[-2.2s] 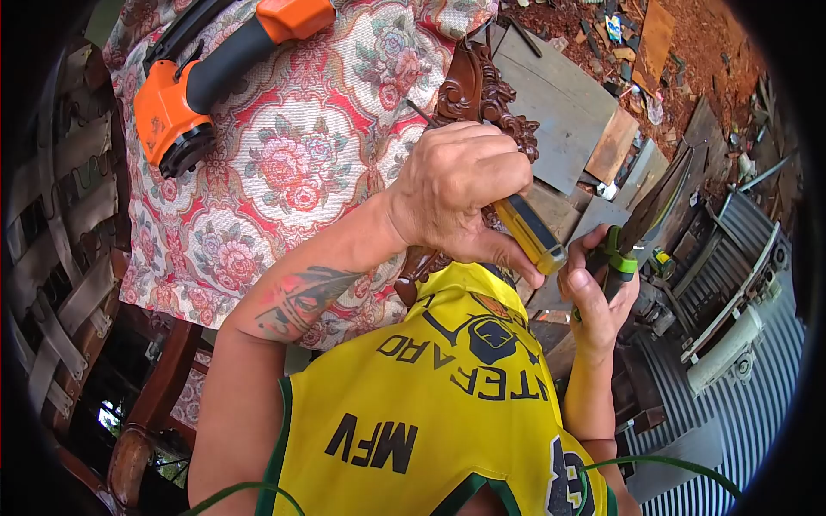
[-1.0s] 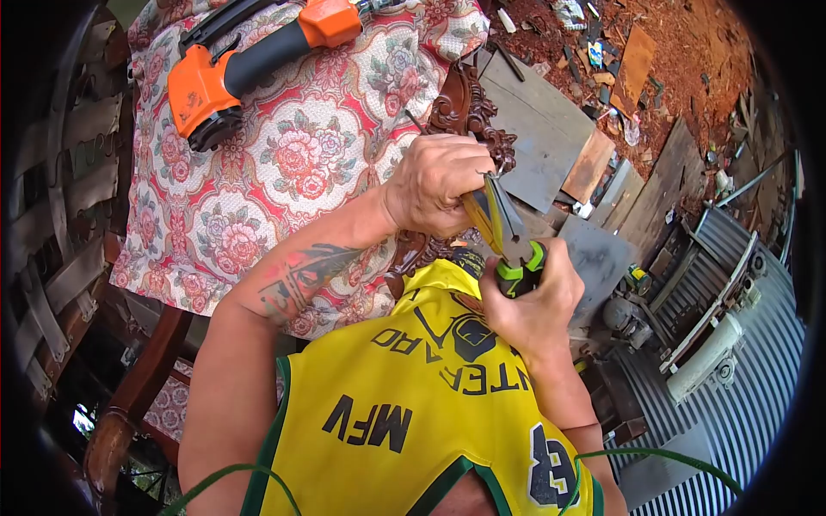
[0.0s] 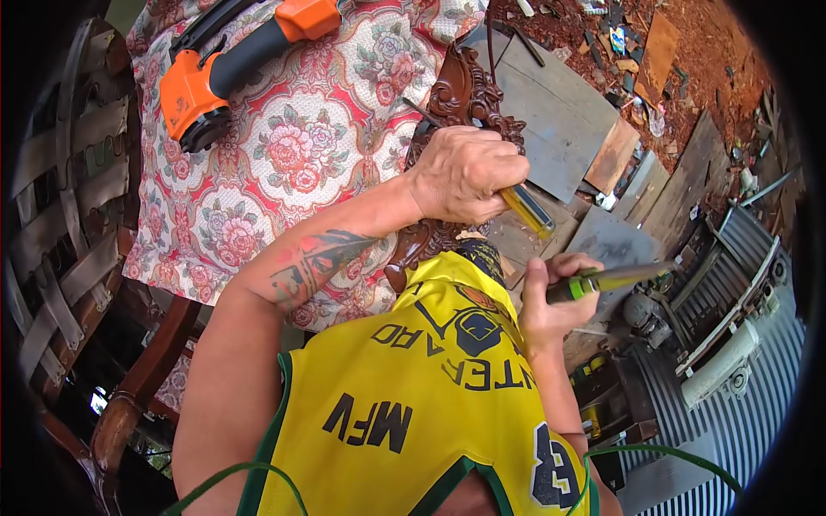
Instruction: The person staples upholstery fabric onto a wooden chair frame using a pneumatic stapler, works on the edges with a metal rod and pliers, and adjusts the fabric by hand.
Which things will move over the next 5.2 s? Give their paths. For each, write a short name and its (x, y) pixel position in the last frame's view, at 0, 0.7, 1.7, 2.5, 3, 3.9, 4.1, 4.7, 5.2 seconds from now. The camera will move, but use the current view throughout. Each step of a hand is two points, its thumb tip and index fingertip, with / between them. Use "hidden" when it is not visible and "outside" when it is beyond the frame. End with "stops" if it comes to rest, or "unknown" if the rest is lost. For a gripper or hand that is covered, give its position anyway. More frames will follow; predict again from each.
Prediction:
yellow and black handled screwdriver: (503, 191) (505, 194) (488, 178) (474, 170) (473, 169) (478, 164) (477, 159) (476, 154) (463, 159)
green and black long-nose pliers: (587, 283) (230, 173) stops
left hand: (522, 194)/(498, 179) (504, 197)/(499, 176) (496, 169)/(475, 156) (471, 152)/(460, 151) (469, 155)/(463, 154) (483, 154)/(468, 147) (444, 127)/(449, 112) (396, 101)/(382, 79) (396, 104)/(385, 82)
right hand: (526, 261)/(553, 262) (500, 234)/(532, 194) (477, 185)/(498, 193) (481, 182)/(484, 161) (484, 179)/(485, 168) (496, 166)/(478, 172) (496, 171)/(486, 170) (499, 171)/(497, 159) (487, 172)/(486, 170)

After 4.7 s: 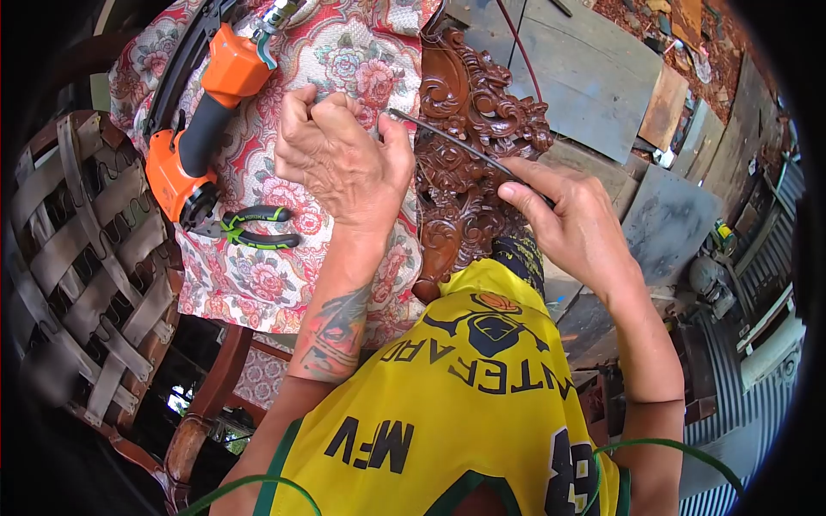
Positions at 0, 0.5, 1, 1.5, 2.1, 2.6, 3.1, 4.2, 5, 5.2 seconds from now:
yellow and black handled screwdriver: (488, 160) (478, 163) (490, 162) (201, 271) (230, 246) stops
green and black long-nose pliers: (240, 227) (240, 227) (240, 227) (240, 227) (233, 223) (618, 277) (538, 262) (476, 146) (482, 127) (483, 124)
left hand: (380, 118)/(350, 105) (380, 122)/(354, 107) (381, 123)/(353, 108) (373, 131)/(354, 116) (384, 137)/(371, 117) (371, 146)/(359, 123) (470, 165)/(484, 146) (379, 118)/(346, 102) stops
right hand: (511, 188)/(512, 167) (499, 187)/(504, 175) (522, 152)/(503, 189) (227, 292)/(213, 279) (249, 255)/(249, 237) (578, 340)/(562, 320) (540, 305)/(518, 295) (472, 175)/(492, 186) (469, 160)/(509, 170) (493, 161)/(511, 140)

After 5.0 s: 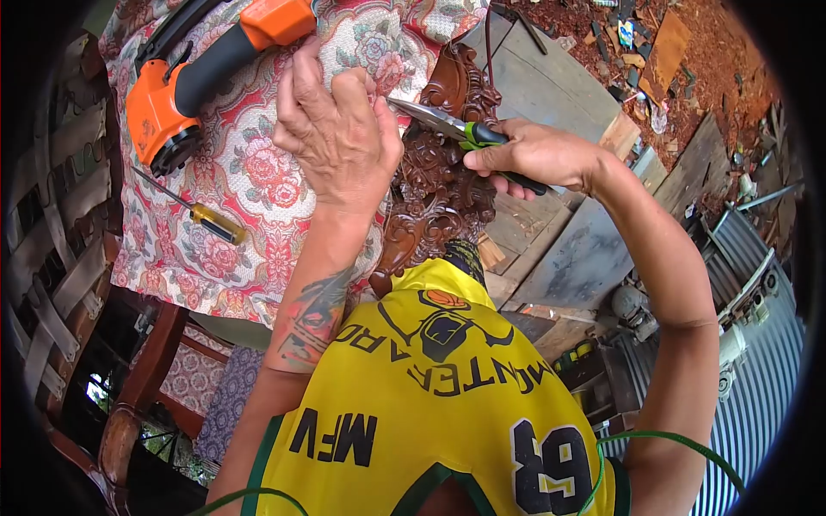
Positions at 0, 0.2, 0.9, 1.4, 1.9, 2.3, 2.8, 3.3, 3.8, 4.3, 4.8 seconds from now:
green and black long-nose pliers: (472, 135) (470, 133) (476, 108) (498, 118) (485, 117) (473, 132) (468, 144) (596, 172) (569, 240) (182, 264) (195, 246)
left hand: (381, 105)/(364, 83) (381, 106)/(366, 83) (398, 116)/(395, 81) (451, 118)/(468, 97) (375, 103)/(354, 39) (375, 104)/(347, 39) (380, 107)/(348, 39) (382, 111)/(367, 43) (474, 233)/(462, 192) (165, 242)/(148, 231) (374, 126)/(360, 43)
right hand: (462, 160)/(488, 177) (476, 166)/(492, 151) (514, 110)/(520, 105) (488, 136)/(518, 119) (480, 136)/(501, 154) (483, 154)/(499, 152) (481, 168)/(495, 169) (585, 197)/(556, 190) (550, 248)/(552, 223) (412, 208)/(420, 204) (440, 88)/(478, 51)

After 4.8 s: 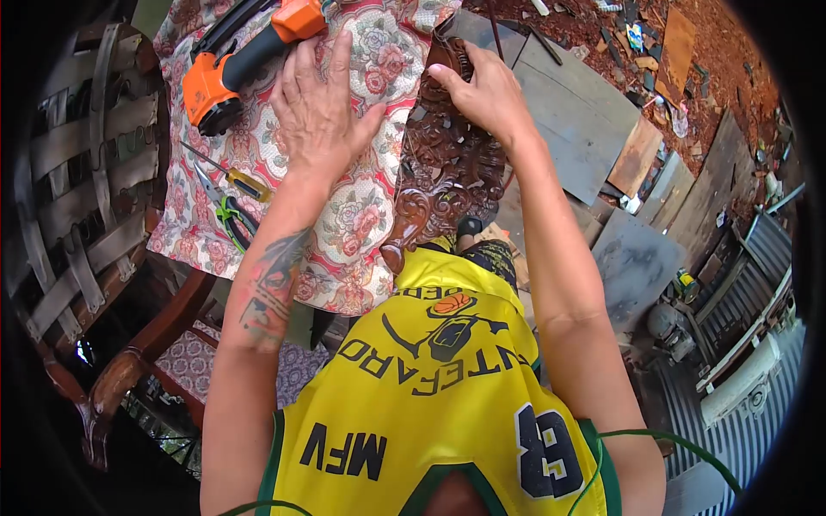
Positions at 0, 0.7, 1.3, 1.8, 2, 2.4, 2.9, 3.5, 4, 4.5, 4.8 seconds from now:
left hand: (379, 104)/(357, 33) (365, 95)/(381, 56) (369, 105)/(392, 75) (370, 110)/(394, 80) (374, 109)/(394, 81) stops
right hand: (432, 72)/(465, 43) (399, 93)/(473, 39) (402, 90)/(469, 41) (407, 96)/(478, 37) (411, 91)/(478, 37) (414, 88)/(480, 37) (425, 80)/(478, 40) (405, 92)/(474, 38) (399, 121)/(415, 128) (409, 106)/(418, 111) (408, 117)/(421, 125)

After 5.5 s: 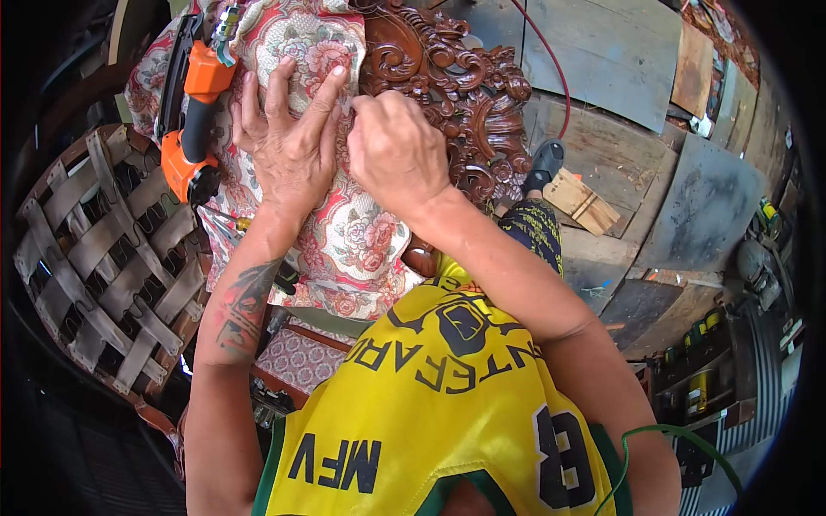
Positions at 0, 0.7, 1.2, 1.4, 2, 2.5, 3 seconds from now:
left hand: (334, 111)/(346, 77) (332, 117)/(339, 77) (337, 114)/(338, 71) (336, 113)/(337, 70) (334, 111)/(337, 67) (325, 142)/(338, 110) (326, 139)/(343, 111)
right hand: (356, 133)/(360, 100) (352, 80)/(377, 78) (358, 70)/(374, 67) (360, 110)/(365, 104) (356, 107)/(353, 96) (356, 98)/(353, 91) (357, 102)/(371, 96)

